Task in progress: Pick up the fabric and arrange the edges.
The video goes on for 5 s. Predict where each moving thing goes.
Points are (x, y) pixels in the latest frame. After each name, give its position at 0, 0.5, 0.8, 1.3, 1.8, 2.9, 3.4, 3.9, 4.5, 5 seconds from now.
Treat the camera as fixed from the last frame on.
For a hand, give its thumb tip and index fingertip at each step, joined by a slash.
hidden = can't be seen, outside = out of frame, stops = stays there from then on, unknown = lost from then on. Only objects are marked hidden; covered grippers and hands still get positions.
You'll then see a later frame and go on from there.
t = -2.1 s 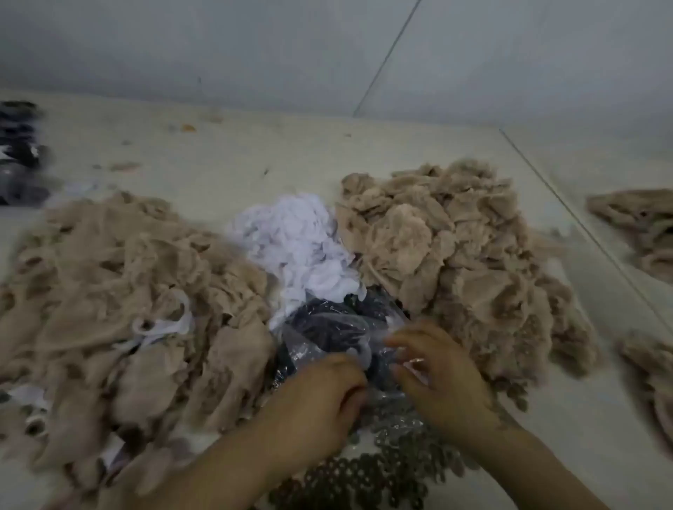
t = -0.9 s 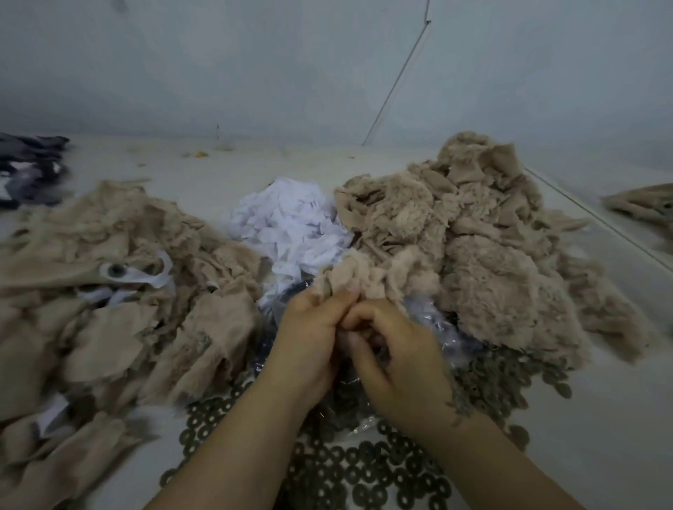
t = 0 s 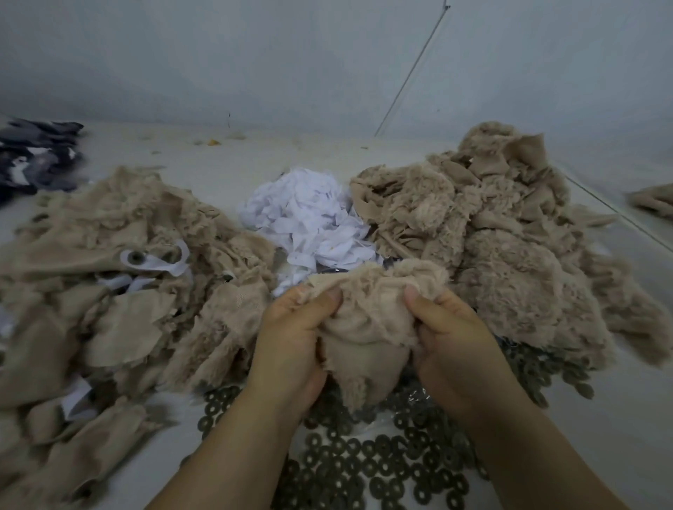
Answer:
tan plush fabric piece: (370, 326) (390, 322) (371, 303) (376, 317) (357, 309) (338, 330) (336, 334) (334, 325) stops
left hand: (346, 295)/(354, 296) (350, 293)/(349, 308) (339, 271)/(339, 299) (363, 297)/(355, 298) (328, 267)/(335, 293) (317, 269)/(319, 300) (312, 270)/(310, 306) (310, 258)/(308, 289) (327, 272)/(318, 300) (309, 267)/(308, 302)
right hand: (405, 289)/(380, 277) (434, 267)/(376, 274) (359, 318)/(348, 303) (398, 294)/(365, 291) (352, 275)/(332, 281) (333, 277)/(310, 280) (327, 285)/(298, 292) (333, 284)/(316, 278) (344, 278)/(328, 278) (323, 289)/(310, 290)

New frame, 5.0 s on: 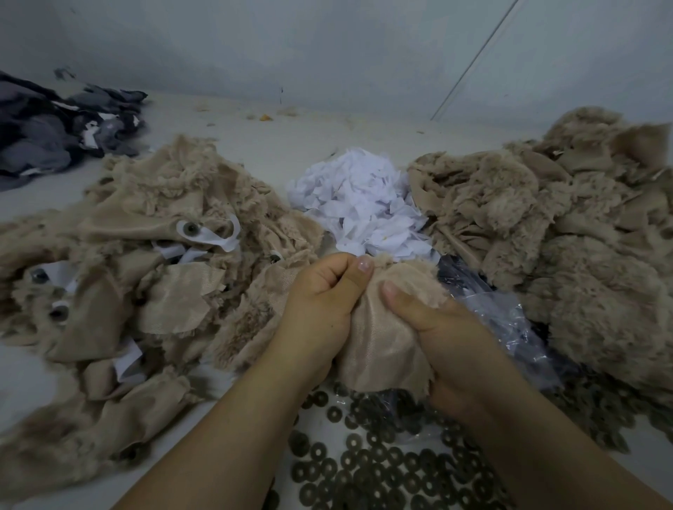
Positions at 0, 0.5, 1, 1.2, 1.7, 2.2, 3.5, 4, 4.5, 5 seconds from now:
left hand: (366, 258)/(360, 294) (365, 260)/(358, 299) (359, 254)/(354, 295) (382, 268)/(366, 297) (365, 271)/(365, 304) (367, 268)/(360, 306) (385, 271)/(378, 299) (380, 274)/(381, 305) (366, 251)/(372, 296) (386, 262)/(393, 292)
right hand: (379, 284)/(363, 282) (381, 287)/(351, 289) (381, 292)/(368, 284) (372, 303)/(365, 292) (391, 290)/(371, 288) (388, 301)/(377, 294) (402, 276)/(378, 283) (402, 272)/(373, 275) (387, 286)/(364, 281) (397, 277)/(379, 285)

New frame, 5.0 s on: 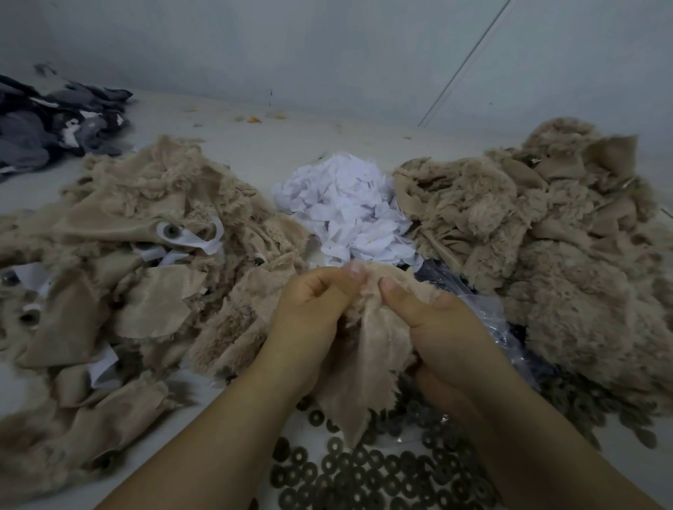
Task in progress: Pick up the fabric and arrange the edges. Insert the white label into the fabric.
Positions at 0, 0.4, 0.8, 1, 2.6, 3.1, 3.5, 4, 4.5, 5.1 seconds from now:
tan plush fabric piece: (370, 342) (373, 342) (369, 340) (371, 342) (363, 338) (363, 339) (372, 340) (372, 337) (389, 336) (388, 340)
clear plastic bag of dark parts: (454, 342) (454, 342) (449, 354) (448, 351) hidden hidden hidden (429, 368) stops
left hand: (367, 266)/(375, 295) (366, 282)/(366, 306) (359, 275)/(372, 294) (360, 277)/(374, 296) (350, 272)/(362, 293) (351, 272)/(364, 293) (369, 280)/(374, 302) (363, 269)/(371, 290) (365, 273)/(370, 293) (375, 284)/(373, 298)
right hand: (379, 281)/(361, 289) (379, 283)/(360, 290) (484, 306)/(488, 313) (490, 332)/(493, 331) unknown

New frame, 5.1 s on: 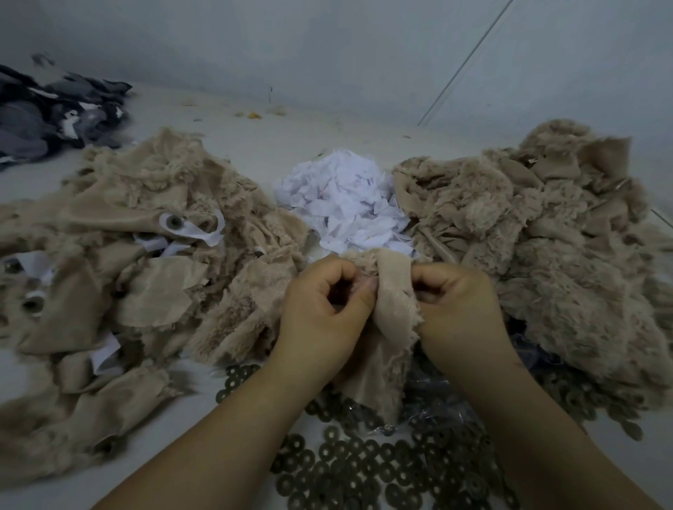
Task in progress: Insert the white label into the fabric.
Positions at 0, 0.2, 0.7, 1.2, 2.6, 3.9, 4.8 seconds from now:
tan plush fabric piece: (385, 331) (382, 329) (386, 326) (390, 329) (403, 376) (404, 372) (394, 352)
clear plastic bag of dark parts: (426, 360) (426, 360) (426, 360) (426, 360) (436, 346) (457, 352) (426, 365)
left hand: (374, 277)/(371, 290) (372, 279)/(368, 287) (376, 280)/(375, 284) (356, 277)/(366, 262) (387, 329)/(419, 332) (394, 324)/(418, 318) (385, 302)/(390, 286)
right hand: (369, 290)/(375, 275) (368, 292)/(370, 286) (386, 282)/(378, 272) (383, 280)/(386, 265) (514, 380)/(517, 382) (461, 268)/(460, 271) (401, 289)/(389, 277)

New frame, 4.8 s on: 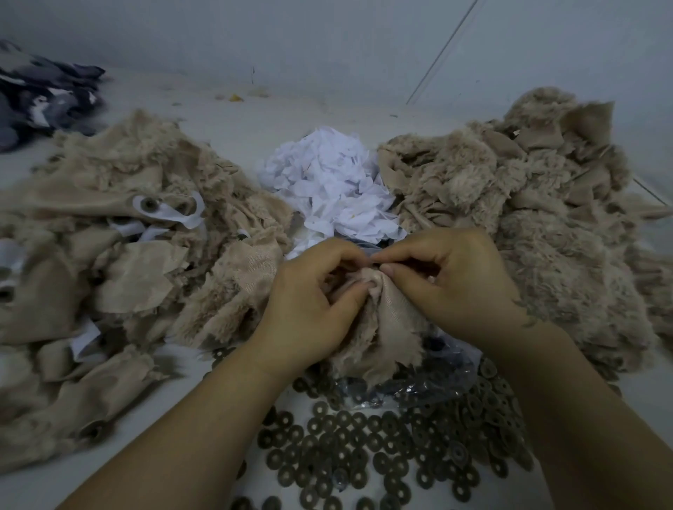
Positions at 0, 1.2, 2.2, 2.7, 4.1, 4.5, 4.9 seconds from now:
tan plush fabric piece: (379, 326) (372, 329) (364, 323) (362, 286) (368, 299) (360, 296) (349, 293)
left hand: (369, 277)/(372, 261) (349, 267)/(349, 271) (343, 258)/(340, 268) (320, 226)/(313, 247) (337, 246)/(338, 282) (336, 240)/(337, 266) (331, 237)/(336, 261)
right hand: (384, 263)/(371, 252) (357, 265)/(360, 259) (348, 267)/(351, 261) (377, 249)/(357, 253) (357, 258)/(326, 266) (360, 277)/(360, 289) (392, 326)/(389, 323)

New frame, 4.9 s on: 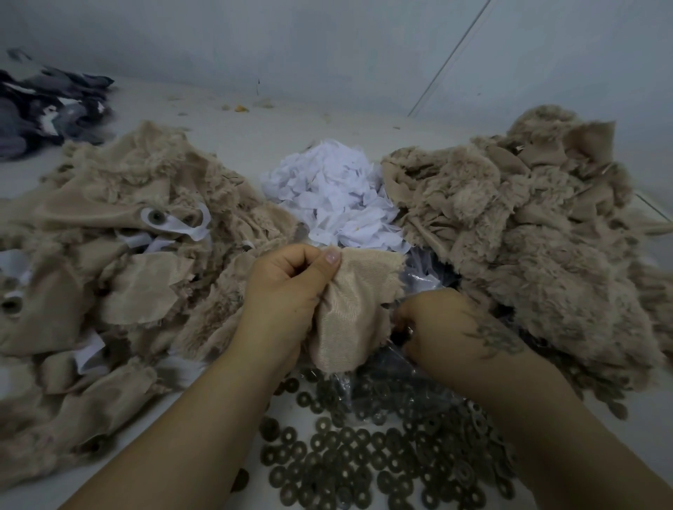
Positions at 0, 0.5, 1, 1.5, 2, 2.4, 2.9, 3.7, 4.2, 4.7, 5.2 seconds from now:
tan plush fabric piece: (354, 307) (352, 307) (349, 310) (355, 309) (360, 307) (363, 299) (371, 312) (371, 313) (371, 317) (365, 340) (348, 315)
small black plastic toy eye: hidden hidden hidden hidden hidden hidden hidden hidden (365, 280) (363, 294) (362, 273)
left hand: (337, 251)/(342, 275) (340, 251)/(343, 278) (338, 254)/(339, 281) (339, 251)/(337, 281) (339, 250)/(341, 278) (340, 248)/(348, 274) (355, 260)/(356, 281) (366, 272)/(355, 287) (358, 274)/(349, 288) (352, 285)/(365, 281) (323, 234)/(318, 235)
right hand: (396, 340)/(393, 336) (382, 340)/(397, 337) (371, 320)/(375, 321) (381, 299)/(396, 296) (386, 291)/(384, 305) (388, 268)/(388, 249) (368, 298)/(353, 273) (368, 274)/(358, 284) (367, 275)/(394, 240) (365, 291)/(358, 272) (362, 269)/(357, 251)

